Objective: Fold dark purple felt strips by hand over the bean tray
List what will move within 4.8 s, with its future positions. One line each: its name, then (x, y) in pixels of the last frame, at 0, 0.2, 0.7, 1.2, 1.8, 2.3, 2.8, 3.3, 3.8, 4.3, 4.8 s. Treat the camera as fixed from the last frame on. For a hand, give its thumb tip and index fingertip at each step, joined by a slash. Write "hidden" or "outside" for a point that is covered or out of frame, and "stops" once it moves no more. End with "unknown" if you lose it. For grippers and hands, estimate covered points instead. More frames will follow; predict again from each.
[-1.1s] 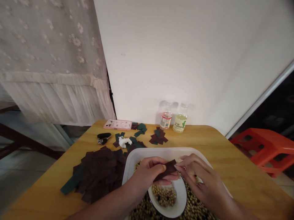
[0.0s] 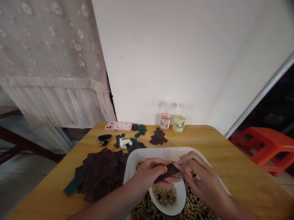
right hand: (183, 167)/(182, 177) (182, 169)/(181, 180) (181, 172)/(182, 183) (182, 170)/(181, 180) (182, 171)/(180, 180) (182, 170)/(182, 180) (181, 169)/(183, 180) (181, 168)/(182, 179) (183, 167)/(187, 180) (181, 171)/(179, 179) (182, 170)/(183, 183)

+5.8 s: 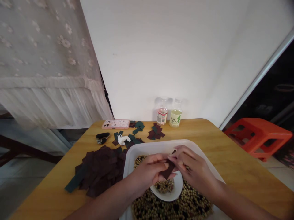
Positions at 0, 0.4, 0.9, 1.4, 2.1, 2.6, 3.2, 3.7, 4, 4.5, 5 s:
dark purple felt strip: (169, 167) (169, 162) (168, 159) (167, 157) (170, 169) (171, 166) (170, 166) (168, 161) (168, 160) (167, 162) (163, 156)
left hand: (173, 164)/(177, 158) (173, 163)/(176, 157) (170, 160)/(173, 153) (168, 159)/(171, 152) (174, 167)/(177, 162) (173, 165)/(176, 160) (172, 164)/(174, 159) (170, 161)/(172, 155) (169, 160)/(172, 155) (170, 162)/(168, 148) (164, 153)/(162, 143)
right hand: (177, 157)/(182, 170) (177, 158)/(181, 170) (178, 157)/(180, 167) (178, 158)/(180, 168) (177, 158)/(182, 170) (178, 157)/(183, 169) (176, 155)/(182, 162) (178, 154)/(181, 161) (179, 155)/(181, 162) (179, 155)/(180, 161) (175, 161)/(176, 168)

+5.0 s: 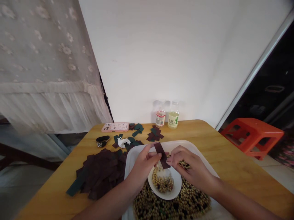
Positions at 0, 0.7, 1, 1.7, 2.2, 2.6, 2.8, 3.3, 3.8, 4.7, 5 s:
dark purple felt strip: (162, 156) (165, 158) (167, 160) (168, 163) (167, 163) (169, 162) (168, 162) (169, 162) (170, 163) (168, 162) (168, 162)
left hand: (164, 153)/(161, 144) (167, 157)/(169, 157) (169, 161)/(172, 161) (171, 163)/(175, 163) (171, 163)/(175, 162) (172, 163)/(176, 162) (171, 163)/(175, 161) (171, 164)/(176, 162) (172, 165)/(177, 164) (170, 163)/(175, 160) (170, 162)/(174, 159)
right hand: (173, 161)/(175, 166) (177, 158)/(178, 165) (176, 156)/(177, 164) (174, 157)/(176, 159) (175, 159)/(173, 159) (176, 157)/(183, 166) (176, 156)/(186, 166) (176, 159)/(186, 171) (175, 160)/(186, 174) (176, 159)/(182, 172) (175, 161)/(182, 174)

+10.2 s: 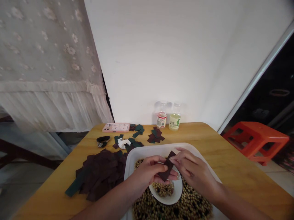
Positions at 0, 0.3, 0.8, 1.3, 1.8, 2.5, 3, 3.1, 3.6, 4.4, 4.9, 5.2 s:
dark purple felt strip: (168, 166) (167, 167) (169, 170) (169, 171) (167, 178) (167, 173) (168, 175) (169, 176) (169, 181) (169, 185) (168, 180) (169, 183)
left hand: (171, 167)/(170, 164) (170, 169)/(170, 166) (172, 171)/(177, 165) (171, 173)/(177, 167) (172, 173)/(178, 168) (173, 172)/(178, 167) (172, 172)/(178, 166) (173, 174)/(178, 168) (174, 174)/(179, 170) (174, 172)/(179, 170) (171, 166)/(176, 166) (173, 167)/(176, 168)
right hand: (176, 163)/(179, 174) (177, 163)/(182, 176) (176, 163)/(187, 177) (176, 164)/(185, 179) (176, 167)/(181, 181) (177, 164)/(184, 177) (176, 165)/(181, 178) (177, 164)/(182, 177) (176, 166)/(183, 180) (177, 166)/(185, 182) stops

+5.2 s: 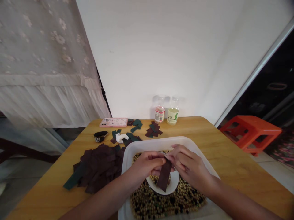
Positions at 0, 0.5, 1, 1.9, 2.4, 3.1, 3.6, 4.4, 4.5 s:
dark purple felt strip: (164, 174) (165, 175) (166, 175) (173, 173) (175, 176) (165, 170) (162, 167) stops
left hand: (169, 160)/(172, 160) (169, 160)/(171, 160) (168, 157)/(172, 159) (168, 157)/(171, 160) (169, 159)/(171, 161) (167, 155)/(167, 158) (166, 154)/(168, 158) (165, 152)/(167, 155) (164, 152)/(167, 155)
right hand: (172, 158)/(181, 173) (172, 158)/(180, 173) (172, 158)/(180, 171) (174, 157)/(183, 171) (173, 157)/(182, 171) (173, 156)/(183, 171) (173, 159)/(177, 171) (172, 166)/(170, 174) (172, 165)/(169, 173)

